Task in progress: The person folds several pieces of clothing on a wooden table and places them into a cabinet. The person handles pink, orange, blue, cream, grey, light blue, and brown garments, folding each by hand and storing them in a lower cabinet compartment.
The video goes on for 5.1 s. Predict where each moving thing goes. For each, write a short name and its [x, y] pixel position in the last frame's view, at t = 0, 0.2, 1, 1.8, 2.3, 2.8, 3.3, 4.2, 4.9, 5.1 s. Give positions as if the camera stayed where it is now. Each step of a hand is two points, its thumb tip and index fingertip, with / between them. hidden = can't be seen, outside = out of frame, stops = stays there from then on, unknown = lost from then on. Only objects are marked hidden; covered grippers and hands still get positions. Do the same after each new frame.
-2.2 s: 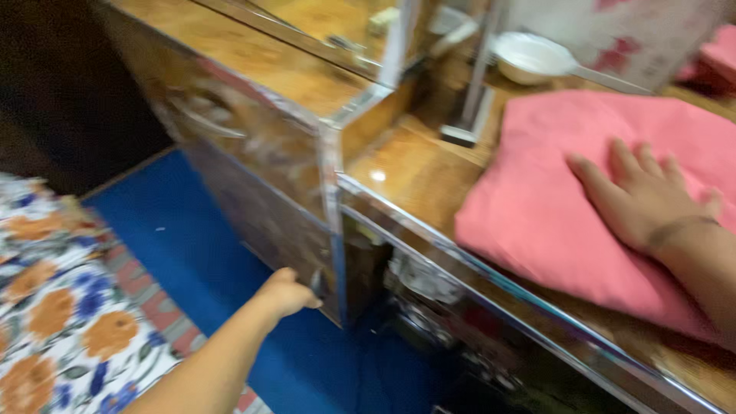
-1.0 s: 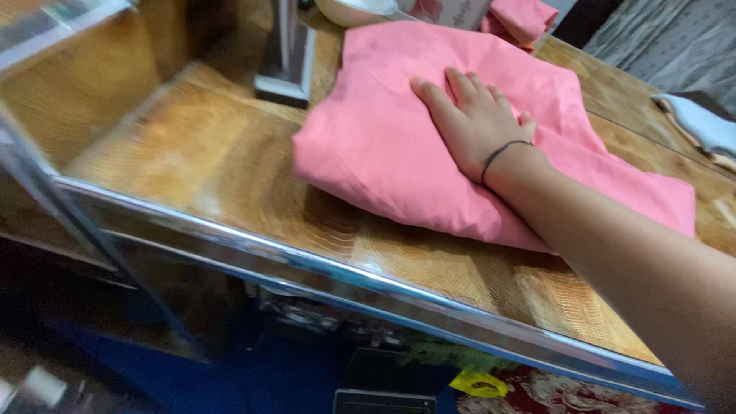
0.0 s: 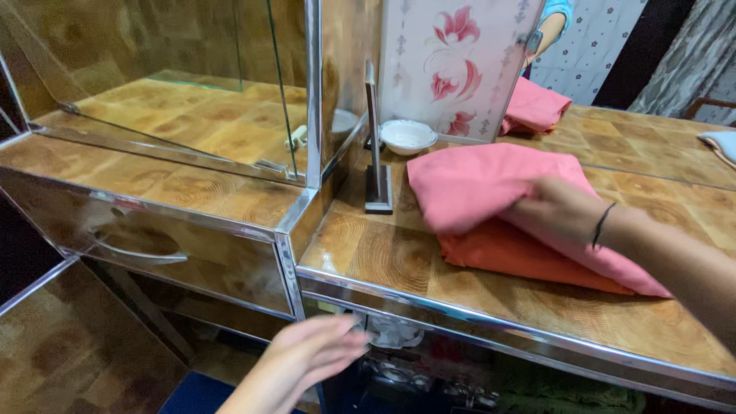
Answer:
pink folded garment: [517, 201] [544, 150] outside outside [76, 403] [123, 336] [192, 278] [150, 306] stops
left hand: [334, 328]/[349, 327] [431, 224]/[448, 228] outside outside outside [58, 311]/[81, 289] [158, 311]/[170, 291] [121, 363]/[141, 330] [314, 340]/[354, 290] [415, 266]/[441, 217]
right hand: [506, 210]/[495, 206] [550, 123]/[557, 141] [328, 358]/[292, 382] outside [143, 365]/[156, 361] [184, 320]/[197, 313] [197, 316]/[217, 290] [141, 372]/[175, 333] [309, 320]/[341, 260] [407, 269]/[441, 211]

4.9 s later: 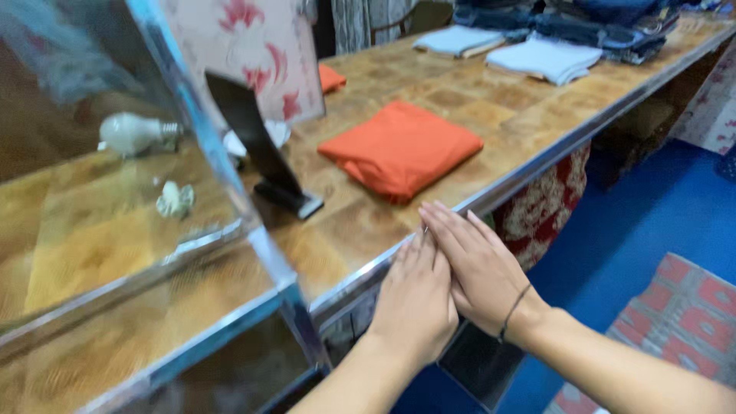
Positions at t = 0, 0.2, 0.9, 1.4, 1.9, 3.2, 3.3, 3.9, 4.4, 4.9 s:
orange folded garment: [400, 147] [400, 147] [413, 188] [408, 195] [428, 197] outside outside [126, 393] [66, 376] hidden
left hand: [447, 282]/[439, 229] [445, 189]/[432, 147] [409, 149]/[394, 160] [397, 165]/[362, 166] [416, 170]/[406, 167] outside outside outside outside outside
right hand: [437, 271]/[426, 212] [440, 195]/[435, 141] [425, 150]/[440, 156] [442, 162]/[466, 167] [469, 171]/[466, 174] outside outside outside outside/[75, 405] outside

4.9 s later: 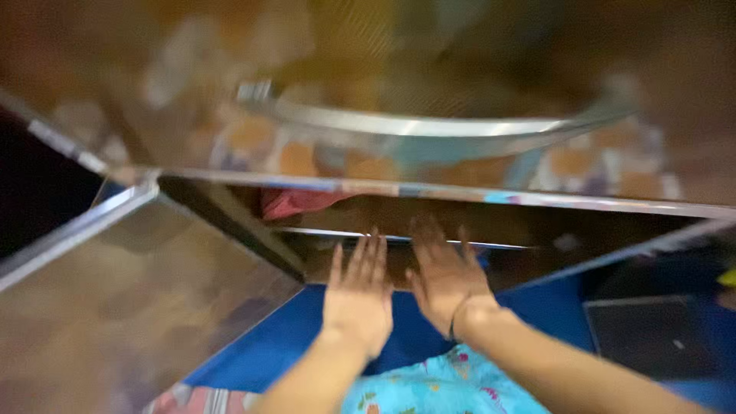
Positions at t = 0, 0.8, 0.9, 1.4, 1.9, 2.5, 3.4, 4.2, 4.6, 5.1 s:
left hand: [388, 283]/[379, 237] outside outside unknown
right hand: [414, 276]/[417, 230] outside outside unknown

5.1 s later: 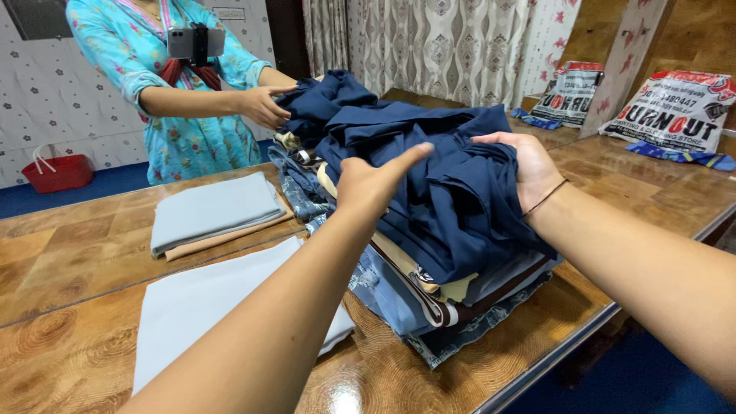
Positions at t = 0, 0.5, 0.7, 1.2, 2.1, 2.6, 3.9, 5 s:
navy blue folded garment: [443, 167] [450, 163] [457, 163] [418, 178] [413, 179] [409, 152] hidden hidden
left hand: [421, 155]/[370, 173] [351, 151]/[327, 152] [395, 111]/[405, 132] [294, 91]/[361, 100] [321, 136]/[337, 145] [285, 96]/[302, 105] unknown
right hand: [485, 137]/[467, 143] [507, 137]/[478, 139] [508, 126]/[475, 134] [479, 150]/[497, 141] [491, 163]/[505, 195] [477, 101]/[469, 114] unknown

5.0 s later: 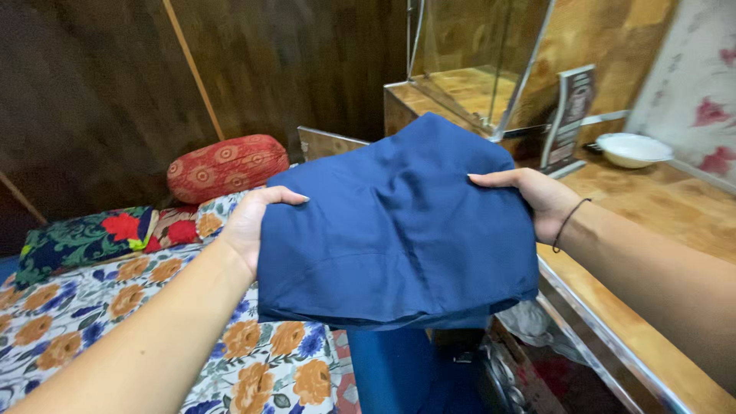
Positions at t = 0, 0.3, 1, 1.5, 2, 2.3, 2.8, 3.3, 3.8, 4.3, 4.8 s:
navy blue folded garment: [397, 230] [349, 187] [308, 136] [307, 109] [317, 106] [326, 105] [337, 123] [367, 156] [428, 204] [458, 209] [430, 187]
left hand: [297, 197]/[318, 207] [271, 160]/[285, 169] [258, 113]/[268, 121] [272, 86]/[281, 92] [293, 85]/[296, 90] [312, 83]/[316, 91] [341, 111]/[339, 117] [366, 146]/[365, 151] [422, 186]/[426, 188] [440, 214]/[454, 209] [412, 205]/[428, 203]
right hand: [472, 179]/[457, 186] [405, 143]/[397, 157] [343, 107]/[340, 117] [334, 87]/[333, 96] [342, 91]/[342, 100] [347, 98]/[350, 105] [353, 134]/[361, 145] [383, 171]/[393, 180] [459, 215]/[469, 222] [458, 233]/[475, 233] [413, 210]/[433, 209]

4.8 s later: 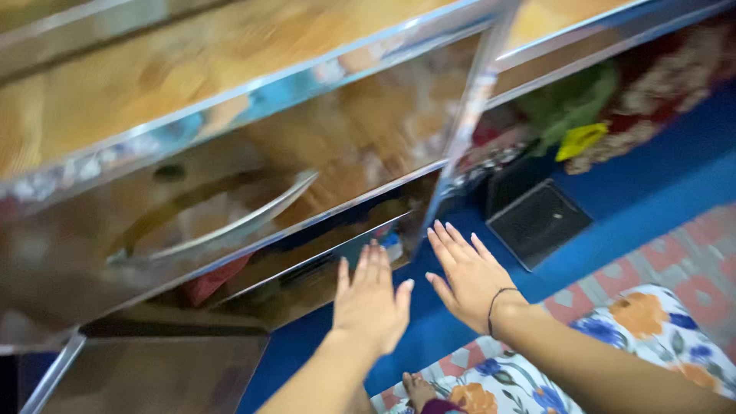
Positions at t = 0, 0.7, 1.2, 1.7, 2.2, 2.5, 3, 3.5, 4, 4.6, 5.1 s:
left hand: [406, 283]/[378, 248] outside outside outside outside outside outside outside outside outside outside
right hand: [431, 279]/[435, 230] outside outside outside outside outside outside outside outside outside outside

